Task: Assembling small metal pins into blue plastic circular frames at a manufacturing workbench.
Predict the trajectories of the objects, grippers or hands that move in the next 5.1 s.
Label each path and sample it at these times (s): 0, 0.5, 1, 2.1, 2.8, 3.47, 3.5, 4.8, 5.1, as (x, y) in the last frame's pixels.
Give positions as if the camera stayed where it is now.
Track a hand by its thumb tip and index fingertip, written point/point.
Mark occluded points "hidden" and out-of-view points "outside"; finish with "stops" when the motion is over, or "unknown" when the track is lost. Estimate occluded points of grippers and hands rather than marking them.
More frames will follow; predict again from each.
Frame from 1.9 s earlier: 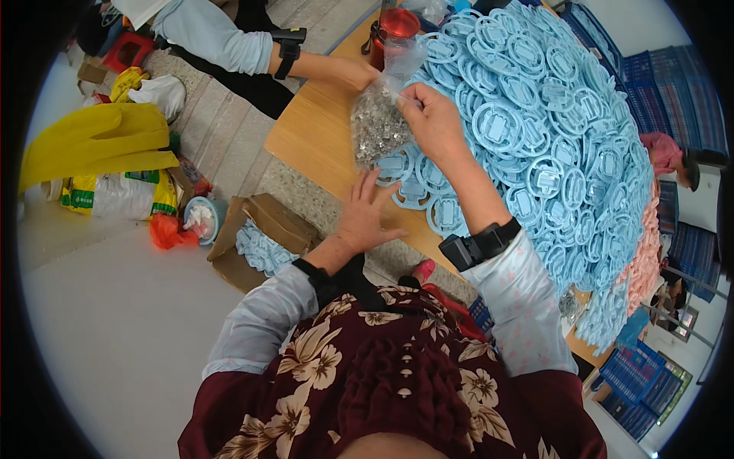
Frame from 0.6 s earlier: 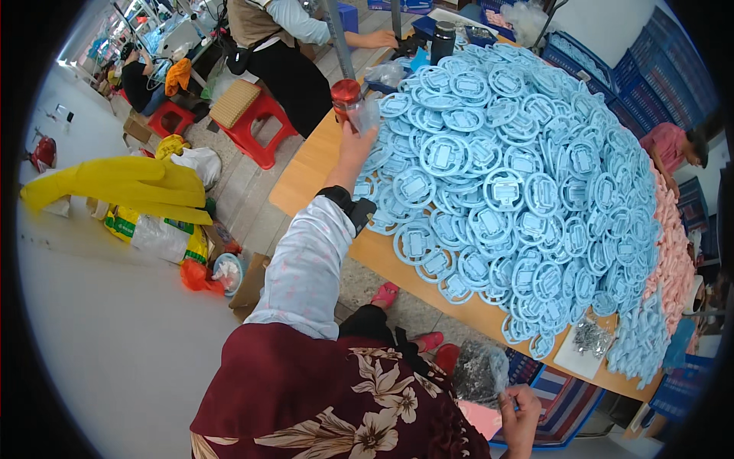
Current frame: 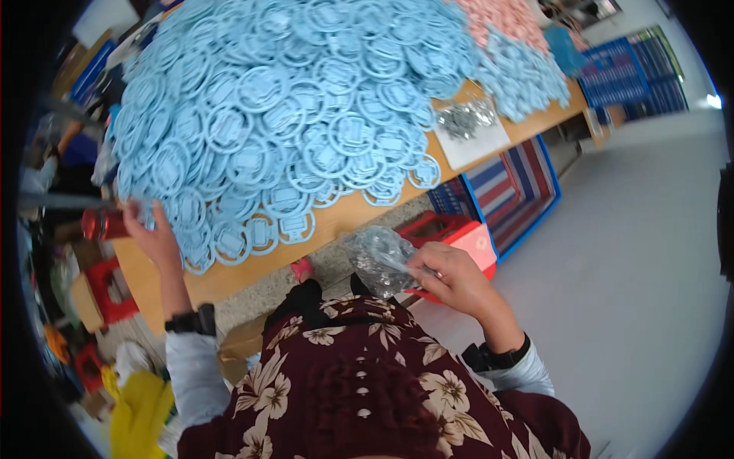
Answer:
clear bag of small metal parts: (382, 262) (412, 247) (431, 196) (381, 208) (381, 207) (377, 213) (375, 215) (401, 201) (393, 204)
crumpled, mostly empty clear plastic bag: (141, 213) (138, 199) stops
blue plastic circular frame: hidden (442, 87) (442, 87) (419, 112) (421, 120) (430, 108) (428, 109) (448, 85) (448, 85)
left hand: (155, 201)/(136, 197) (399, 271)/(407, 204) (422, 229)/(410, 183) (390, 230)/(358, 191) (382, 232)/(355, 189) (382, 239)/(351, 199) (381, 240)/(350, 201) (404, 226)/(375, 183) (397, 228)/(364, 187)
right hand: (417, 277)/(416, 268) (449, 262)/(444, 252) (471, 207)/(467, 191) (429, 126)/(429, 120) (445, 118)/(445, 114) (443, 102)/(452, 100) (441, 104)/(450, 103) (470, 92)/(470, 87) (428, 178)/(441, 163)

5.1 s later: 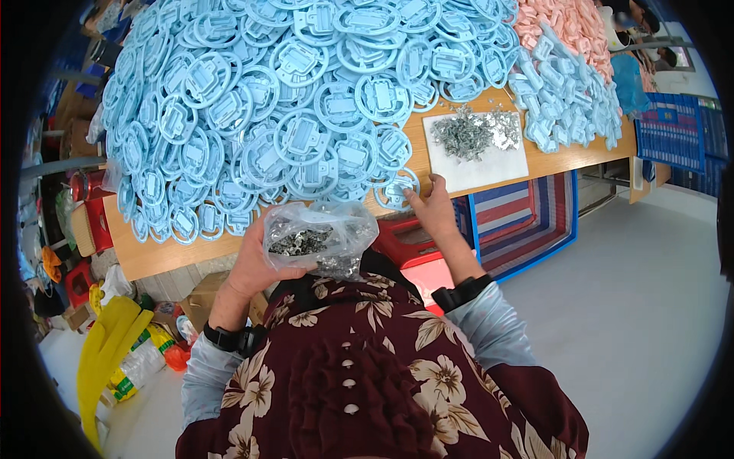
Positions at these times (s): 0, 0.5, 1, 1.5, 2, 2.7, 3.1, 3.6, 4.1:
blue plastic circular frame: (420, 94) (420, 94) (447, 97) (461, 63) hidden hidden hidden hidden hidden
blue plastic circular frame: (382, 98) (382, 98) (382, 98) (382, 98) (406, 118) (446, 116) (459, 104) (455, 62) (449, 60)
left hand: (312, 270)/(295, 209) (309, 271)/(299, 214) (305, 277)/(290, 223) (316, 280)/(304, 221) (318, 279)/(304, 222) (315, 278)/(300, 221) (320, 272)/(305, 215) (321, 267)/(308, 211) (315, 267)/(304, 209)
right hand: (408, 193)/(432, 177) (416, 164)/(429, 162) (424, 128)/(429, 124) (472, 80)/(482, 77) (425, 116)/(424, 128) (443, 133)/(448, 114) (473, 121)/(475, 115) (474, 56)/(472, 57) (400, 192)/(411, 188)

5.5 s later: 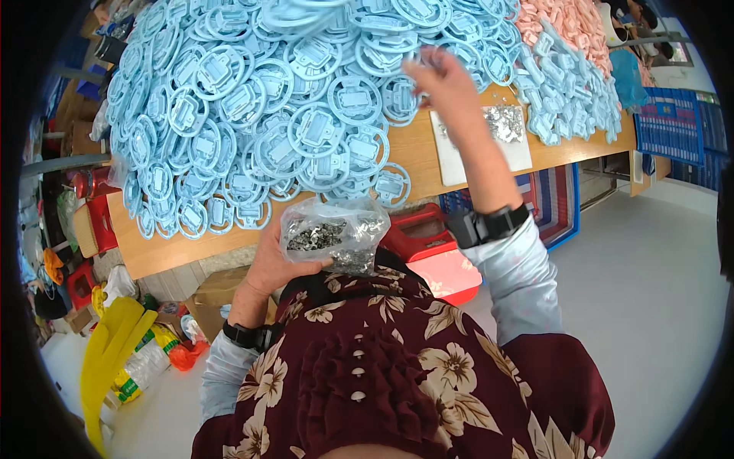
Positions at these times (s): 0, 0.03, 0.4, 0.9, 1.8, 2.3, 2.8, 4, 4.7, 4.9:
clear bag of small metal parts: (334, 234) (332, 234) (329, 233) (334, 233) (345, 220) (386, 231) (459, 233) (490, 208) (434, 210) (432, 203)
blue plastic circular frame: (300, 14) (294, 16) (283, 48) (283, 48) hidden hidden hidden hidden hidden hidden
left hand: (325, 265)/(311, 205) (325, 265)/(311, 205) (323, 261)/(310, 209) (327, 262)/(316, 207) (334, 251)/(322, 199) (367, 267)/(370, 205) (446, 213)/(431, 207) (431, 169)/(427, 155) (397, 200)/(416, 200) (394, 200)/(414, 203)
right hand: (410, 57)/(415, 70) (411, 88)/(419, 99) (406, 192)/(412, 202) (407, 194)/(405, 202) (405, 192)/(408, 170) (420, 206)/(422, 197) (467, 220)/(470, 210) (537, 194)/(526, 191) (459, 140)/(449, 142) (448, 138)/(441, 135)

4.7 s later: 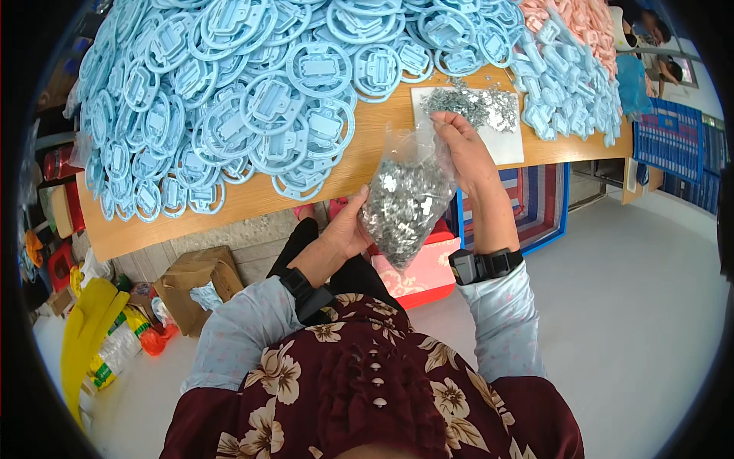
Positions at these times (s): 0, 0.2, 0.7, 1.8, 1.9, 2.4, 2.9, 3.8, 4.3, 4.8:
clear bag of small metal parts: (406, 201) (404, 192) (403, 193) (402, 182) (405, 183) (404, 179) (407, 181) (412, 182) (416, 173) (417, 168)
left hand: (364, 186)/(387, 188) (361, 186)/(385, 190) (366, 198)/(390, 199) (375, 167)/(398, 173) (375, 167)/(399, 175) (382, 161)/(400, 164) (391, 168)/(399, 159) (404, 180)/(401, 169) (407, 192)/(398, 156) (405, 191)/(391, 147)
right hand: (440, 121)/(430, 123) (428, 119)/(421, 116) (420, 122)/(414, 116) (423, 120)/(414, 117) (422, 120)/(413, 118) (426, 120)/(415, 117) (427, 122)/(416, 116) (440, 123)/(430, 114) (451, 134)/(440, 118) (447, 143)/(438, 127)

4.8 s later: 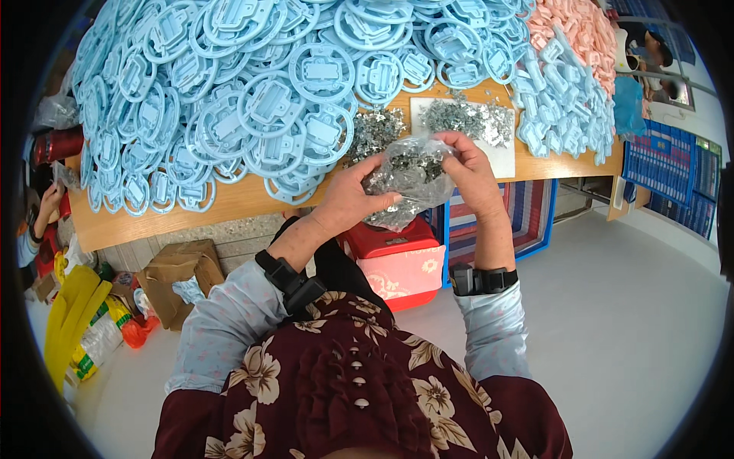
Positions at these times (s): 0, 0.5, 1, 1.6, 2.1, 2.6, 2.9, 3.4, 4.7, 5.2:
clear bag of small metal parts: (411, 179) (435, 188) (444, 198) (304, 151) (78, 262) (64, 234) (56, 227) (63, 167) (67, 144) (67, 144)
left hand: (398, 202)/(386, 156) (404, 218)/(408, 165) (419, 226)/(425, 154) (255, 188)/(245, 179) (58, 256)/(47, 236) (50, 221)/(49, 209) (41, 216)/(39, 200) (79, 197)/(67, 191) (191, 259)/(191, 267) (251, 262)/(244, 261)
right hand: (442, 156)/(435, 140) (484, 179)/(474, 160) (501, 193)/(484, 169) (353, 69)/(313, 44) (45, 241)/(43, 232) (63, 246)/(48, 201) (51, 210)/(51, 201) (61, 149)/(62, 143) (342, 291)/(345, 288) (367, 282)/(366, 281)

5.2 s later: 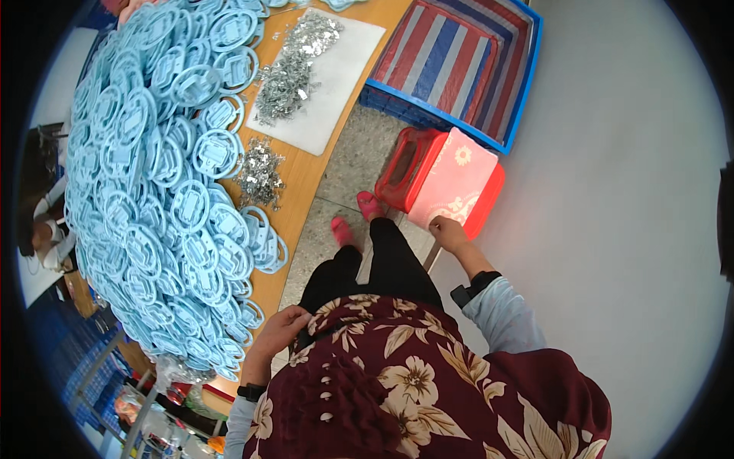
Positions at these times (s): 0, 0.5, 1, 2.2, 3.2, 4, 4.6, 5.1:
red plastic stool with pink cushion: (447, 179) (448, 184) (447, 184) (445, 183) (426, 193) (330, 211) (330, 211) hidden
left hand: (309, 318)/(310, 320) (391, 277)/(384, 278) (402, 284)/(394, 284) (363, 302)/(359, 301) (324, 321)/(331, 309) (393, 267)/(398, 264) (409, 199)/(414, 194) (408, 216)/(412, 209)
right hand: (431, 228)/(432, 226) (471, 204)/(491, 192) (460, 209)/(482, 195) (447, 156)/(466, 138) (421, 184)/(432, 157) (430, 172)/(437, 170) (441, 151)/(447, 152) (410, 152)/(399, 149)

